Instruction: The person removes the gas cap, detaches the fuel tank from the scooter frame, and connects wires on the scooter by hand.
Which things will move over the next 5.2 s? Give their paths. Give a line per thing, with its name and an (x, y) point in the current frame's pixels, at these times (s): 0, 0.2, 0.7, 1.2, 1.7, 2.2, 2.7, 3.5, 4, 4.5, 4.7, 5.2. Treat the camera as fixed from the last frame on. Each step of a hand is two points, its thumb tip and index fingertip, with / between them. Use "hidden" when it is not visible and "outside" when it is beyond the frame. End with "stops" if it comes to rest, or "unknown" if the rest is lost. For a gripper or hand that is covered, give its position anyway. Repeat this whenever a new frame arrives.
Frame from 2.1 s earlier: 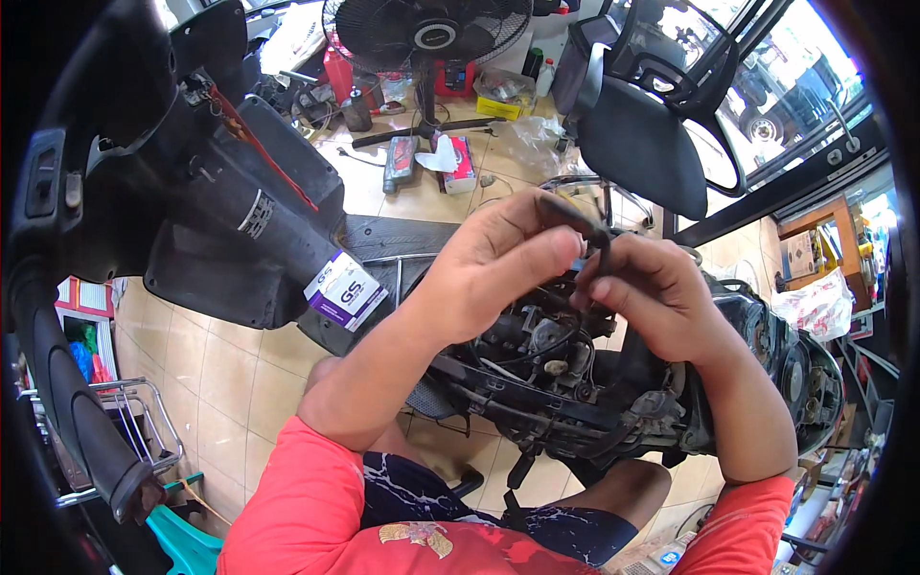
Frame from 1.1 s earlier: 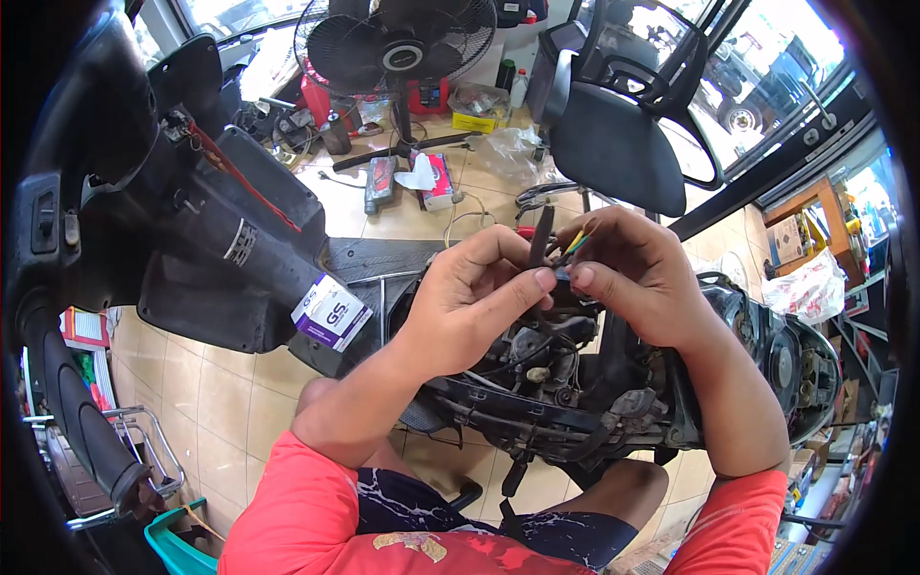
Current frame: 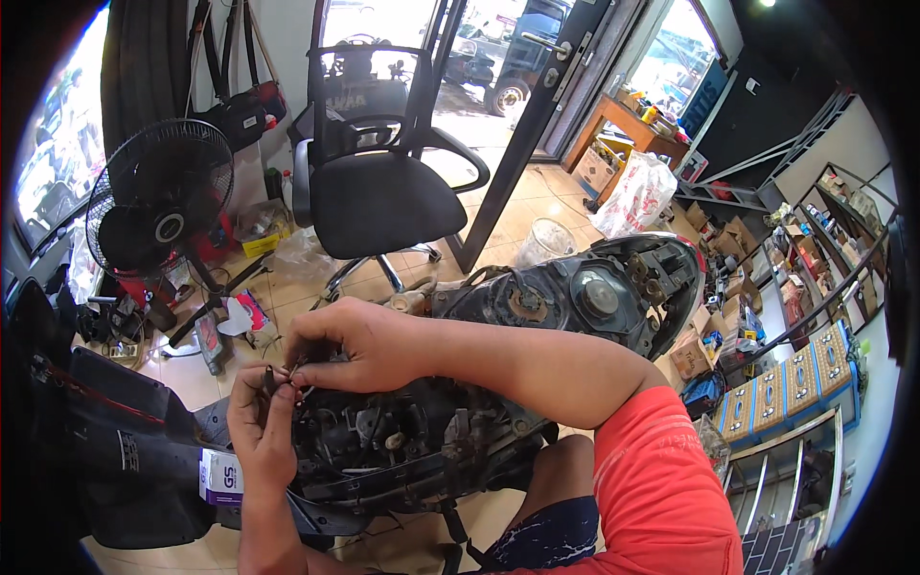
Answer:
black insulating sleeve: (269, 382) (267, 382) (272, 383) (283, 382) (281, 381) (281, 377) (284, 378) (268, 376) (276, 365) (280, 365) (282, 365) (268, 362)
bundle of colored wires: (289, 374) (287, 377) (289, 373) (297, 366) (294, 363) (293, 361) (295, 358) (299, 370) (311, 367) stops
left hand: (284, 385)/(281, 380) (284, 386)/(277, 382) (289, 382)/(287, 383) (298, 385)/(295, 385) (295, 388)/(292, 388) (294, 384)/(295, 385) (299, 386)/(299, 387) (287, 380)/(293, 383) (292, 378)/(296, 381) (292, 377)/(295, 377) stops
right hand: (306, 380)/(300, 365) (306, 383)/(298, 366) (307, 380)/(309, 366) (311, 380)/(314, 367) (307, 383)/(319, 371) (311, 382)/(317, 372) (307, 377)/(327, 372) (309, 368)/(325, 369) (308, 334)/(315, 355) (314, 346)/(323, 353) (315, 347)/(324, 355) (322, 365)/(324, 366)

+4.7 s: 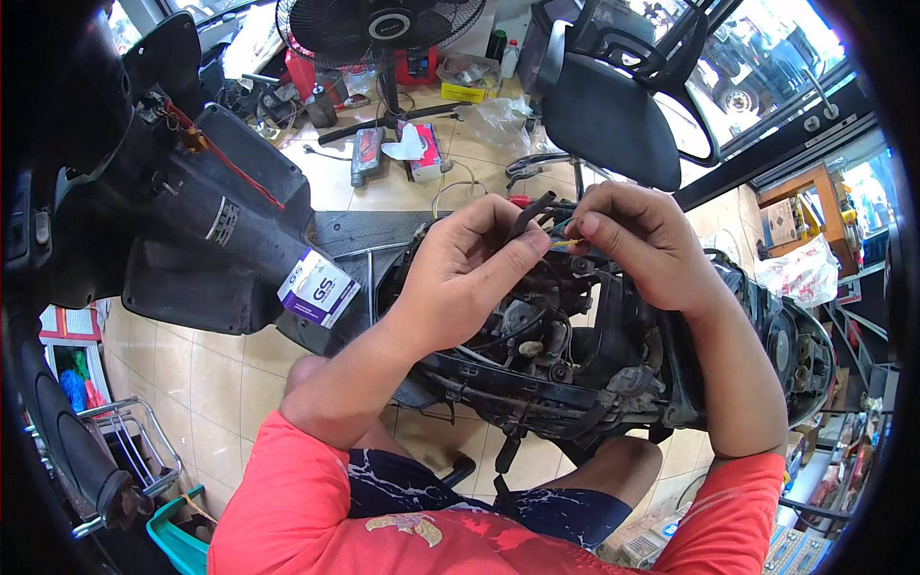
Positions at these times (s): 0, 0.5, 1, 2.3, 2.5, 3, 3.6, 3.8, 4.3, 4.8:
black insulating sleeve: (529, 216) (509, 203) (511, 202) (525, 234) (509, 237) (515, 230) (506, 226) (511, 228) (511, 229) (524, 232)
bundle of colored wires: (565, 234) (555, 236) (559, 233) (559, 236) (541, 238) (538, 237) (535, 233) (537, 236) (537, 233) (549, 239)
left hand: (536, 242)/(537, 234) (524, 230)/(528, 229) (517, 228)/(532, 221) (554, 251)/(547, 242) (535, 250)/(531, 244) (531, 248)/(530, 247) (526, 242)/(522, 248) (527, 245)/(523, 253) (531, 246)/(533, 247) (534, 249)/(534, 251)
right hand: (583, 220)/(576, 233) (575, 244)/(569, 245) (573, 255)/(566, 235) (578, 245)/(580, 237) (562, 250)/(559, 234) (560, 253)/(558, 244) (558, 255)/(557, 246) (557, 258)/(557, 249) (562, 256)/(562, 245) (568, 257)/(568, 249)

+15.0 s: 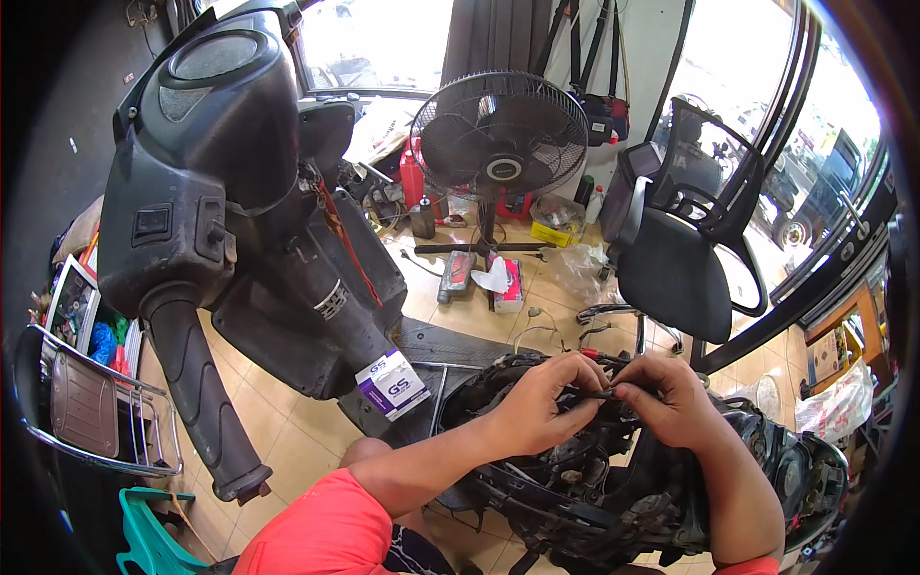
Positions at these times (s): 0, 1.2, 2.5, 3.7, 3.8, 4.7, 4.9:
black insulating sleeve: (589, 395) (590, 394) (573, 375) (581, 376) (571, 374) (564, 373) (575, 364)
bundle of colored wires: (611, 390) (611, 385) (599, 380) (605, 382) (601, 376) (591, 383) (606, 373)
left hand: (594, 404)/(594, 391) (600, 403)/(597, 390) (573, 388)/(566, 372) (586, 392)/(586, 376) (581, 387)/(580, 371) (573, 384)/(572, 371) (585, 379)/(582, 364)

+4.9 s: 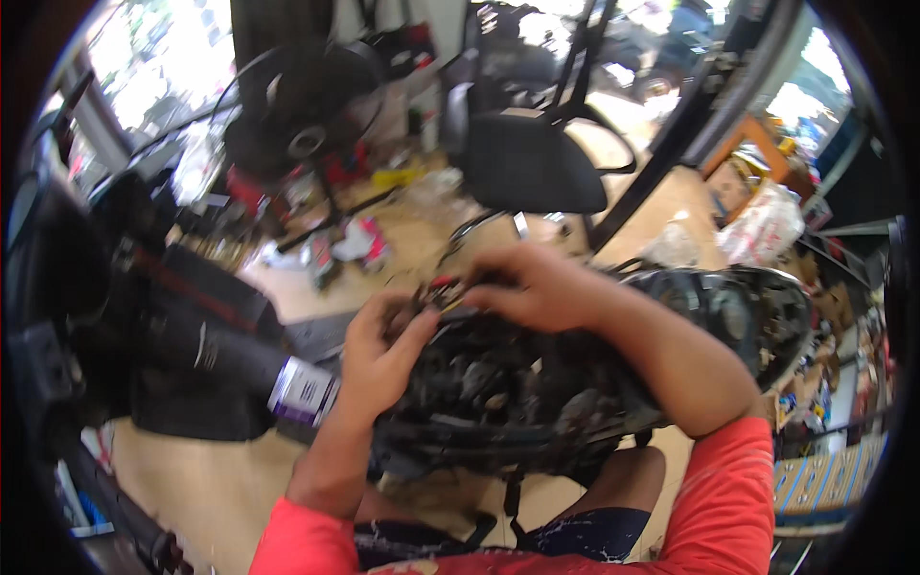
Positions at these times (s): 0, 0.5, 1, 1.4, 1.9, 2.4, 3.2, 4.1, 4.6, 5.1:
black insulating sleeve: (414, 306) (421, 301) (424, 300) (415, 296) (417, 302) (430, 305) (431, 320) (430, 325) (430, 326) (441, 318)
left hand: (430, 316)/(422, 302) (424, 315)/(420, 302) (424, 311)/(434, 306) (405, 298)/(425, 291) (412, 304)/(426, 298) (428, 310)/(438, 303) (451, 326)/(437, 310) (444, 325)/(429, 321) (449, 329)/(436, 321) (457, 326)/(454, 311)
right hand: (472, 303)/(473, 291) (471, 292)/(461, 274) (470, 300)/(466, 299) (473, 287)/(473, 289) (466, 295)/(461, 289) (464, 314)/(459, 305) (467, 313)/(470, 304) (468, 317)/(469, 311) (473, 321)/(469, 312) (479, 311)/(481, 311)

